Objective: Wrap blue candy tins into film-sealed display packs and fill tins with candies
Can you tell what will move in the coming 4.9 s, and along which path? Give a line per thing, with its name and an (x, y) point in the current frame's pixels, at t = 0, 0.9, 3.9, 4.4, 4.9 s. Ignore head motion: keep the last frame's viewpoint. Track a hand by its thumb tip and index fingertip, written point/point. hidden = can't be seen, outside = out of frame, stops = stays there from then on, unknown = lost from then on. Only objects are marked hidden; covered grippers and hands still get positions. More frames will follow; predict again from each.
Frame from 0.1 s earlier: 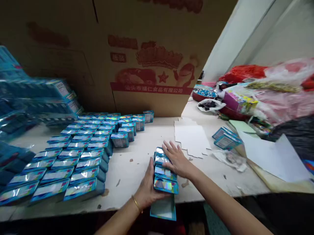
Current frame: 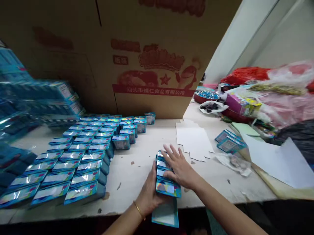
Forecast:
blue display tray of candy tins: (167, 186) (166, 182) hidden (185, 187) (171, 190)
pair of blue candy tins: (140, 124) (152, 125) hidden (197, 218) (175, 214)
clear plastic film sleeve: hidden hidden (273, 172) (246, 161) (185, 160)
right hand: (163, 174)/(161, 152) (157, 132)/(156, 111) (284, 173)/(285, 176) (256, 169)/(251, 171) (198, 177)/(199, 177)

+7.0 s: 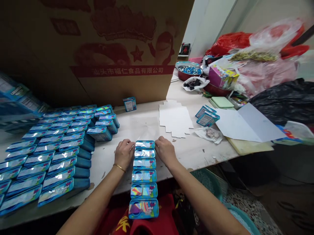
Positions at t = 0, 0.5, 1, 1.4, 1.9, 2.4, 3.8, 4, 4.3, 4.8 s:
blue display tray of candy tins: (144, 177) (144, 177) (144, 177) (144, 177) (144, 177) (144, 177) (144, 177) (144, 177) (141, 159) (137, 162)
pair of blue candy tins: (144, 200) (144, 200) (144, 200) (144, 200) (144, 200) (144, 200) (144, 200) (144, 200) (139, 177) (124, 177)
clear plastic film sleeve: (145, 129) (144, 129) (146, 132) (146, 136) (146, 138) (145, 147) (141, 160) (140, 163) (141, 161) (136, 164)
left hand: (134, 146)/(135, 143) (134, 147)/(134, 149) (133, 151)/(132, 157) (134, 157)/(132, 161) (133, 156)/(132, 160) (131, 175)/(129, 179) (125, 191)/(123, 192) (119, 199)/(122, 200) (129, 197)/(128, 187) unknown
right hand: (157, 143)/(156, 145) (158, 149)/(159, 153) (159, 151)/(160, 154) (159, 157)/(159, 162) (158, 156)/(159, 161) (159, 173)/(160, 180) (139, 209)/(131, 204) (156, 189)/(149, 190) (152, 117)/(149, 127) (163, 151)/(162, 151)

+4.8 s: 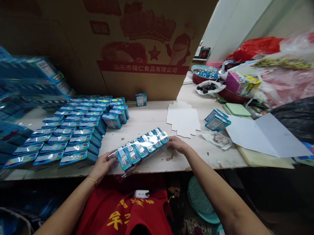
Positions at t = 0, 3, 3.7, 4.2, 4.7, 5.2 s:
white and blue folding cardboard tray: (184, 119) (184, 119) (183, 117) (183, 115) (140, 146) (142, 147)
right hand: (166, 144)/(165, 144) outside (187, 138)/(189, 128) (186, 131)/(183, 130) (145, 182)/(142, 178) (150, 185)/(146, 172)

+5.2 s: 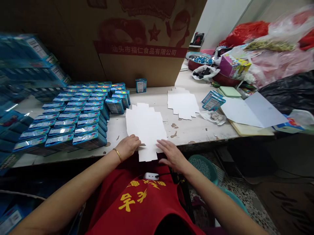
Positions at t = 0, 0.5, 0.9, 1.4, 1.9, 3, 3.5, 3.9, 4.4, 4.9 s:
white and blue folding cardboard tray: (146, 129) (147, 130) (145, 127) (143, 128) (142, 124) (140, 129) (137, 127) (135, 145) (137, 150) (139, 153)
left hand: (138, 145)/(138, 147) (142, 145)/(138, 147) (145, 144)/(143, 146) (146, 144)/(144, 146) (142, 148)/(147, 145) (144, 149)/(147, 149) (129, 121)/(123, 113) (125, 133)/(130, 127) (129, 130)/(134, 128) (135, 130)/(134, 135)
right hand: (159, 157)/(154, 147) (155, 142)/(156, 146) (149, 143)/(151, 146) (157, 155)/(153, 139) (156, 147)/(153, 132) (156, 144)/(155, 131) (138, 163)/(136, 160) (140, 132)/(136, 132) (142, 139)/(133, 135) (149, 127)/(144, 125)

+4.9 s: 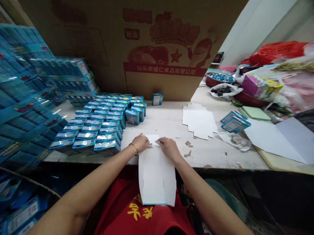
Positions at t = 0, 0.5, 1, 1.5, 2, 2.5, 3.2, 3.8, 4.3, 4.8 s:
white and blue folding cardboard tray: (156, 172) (154, 172) (155, 175) (150, 171) (160, 146) (159, 145) (159, 153) (155, 158) (154, 155) (155, 154)
left hand: (150, 143)/(148, 148) (150, 145)/(147, 138) (151, 135)/(149, 143) (149, 151)/(148, 142) (152, 157)/(156, 147) (154, 157)/(151, 157) (151, 144)/(151, 144) (148, 147)/(149, 149) (149, 147)/(150, 141) (135, 130)/(125, 122)
right hand: (163, 142)/(159, 139) (159, 143)/(159, 131) (157, 138)/(159, 145) (158, 146)/(156, 143) (174, 141)/(176, 139) (165, 158)/(164, 155) (162, 143)/(161, 142) (165, 147)/(162, 148) (164, 145)/(170, 134) (133, 117)/(138, 101)

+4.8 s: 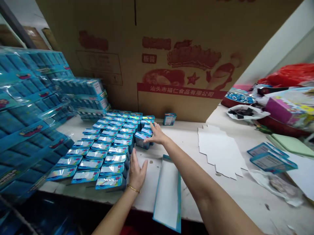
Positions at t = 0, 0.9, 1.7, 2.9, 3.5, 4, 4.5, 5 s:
white and blue folding cardboard tray: (168, 193) (168, 193) (168, 193) (178, 187) (175, 191) stops
bunch of three blue candy tins: (145, 135) (154, 139) (180, 170) (179, 169) (178, 169) (183, 176) stops
pair of blue candy tins: (148, 120) (148, 120) (148, 120) (148, 120) (158, 126) (216, 181) (228, 199) (197, 218)
single blue candy tin: (169, 119) (169, 119) (169, 119) (149, 133) (157, 135) (219, 198) (226, 211) outside
left hand: (145, 160)/(135, 148) (144, 132)/(149, 128) (169, 157)/(172, 153) (176, 186)/(166, 159) (177, 187)/(167, 159) (205, 222)/(186, 177) (220, 199)/(204, 179) unknown

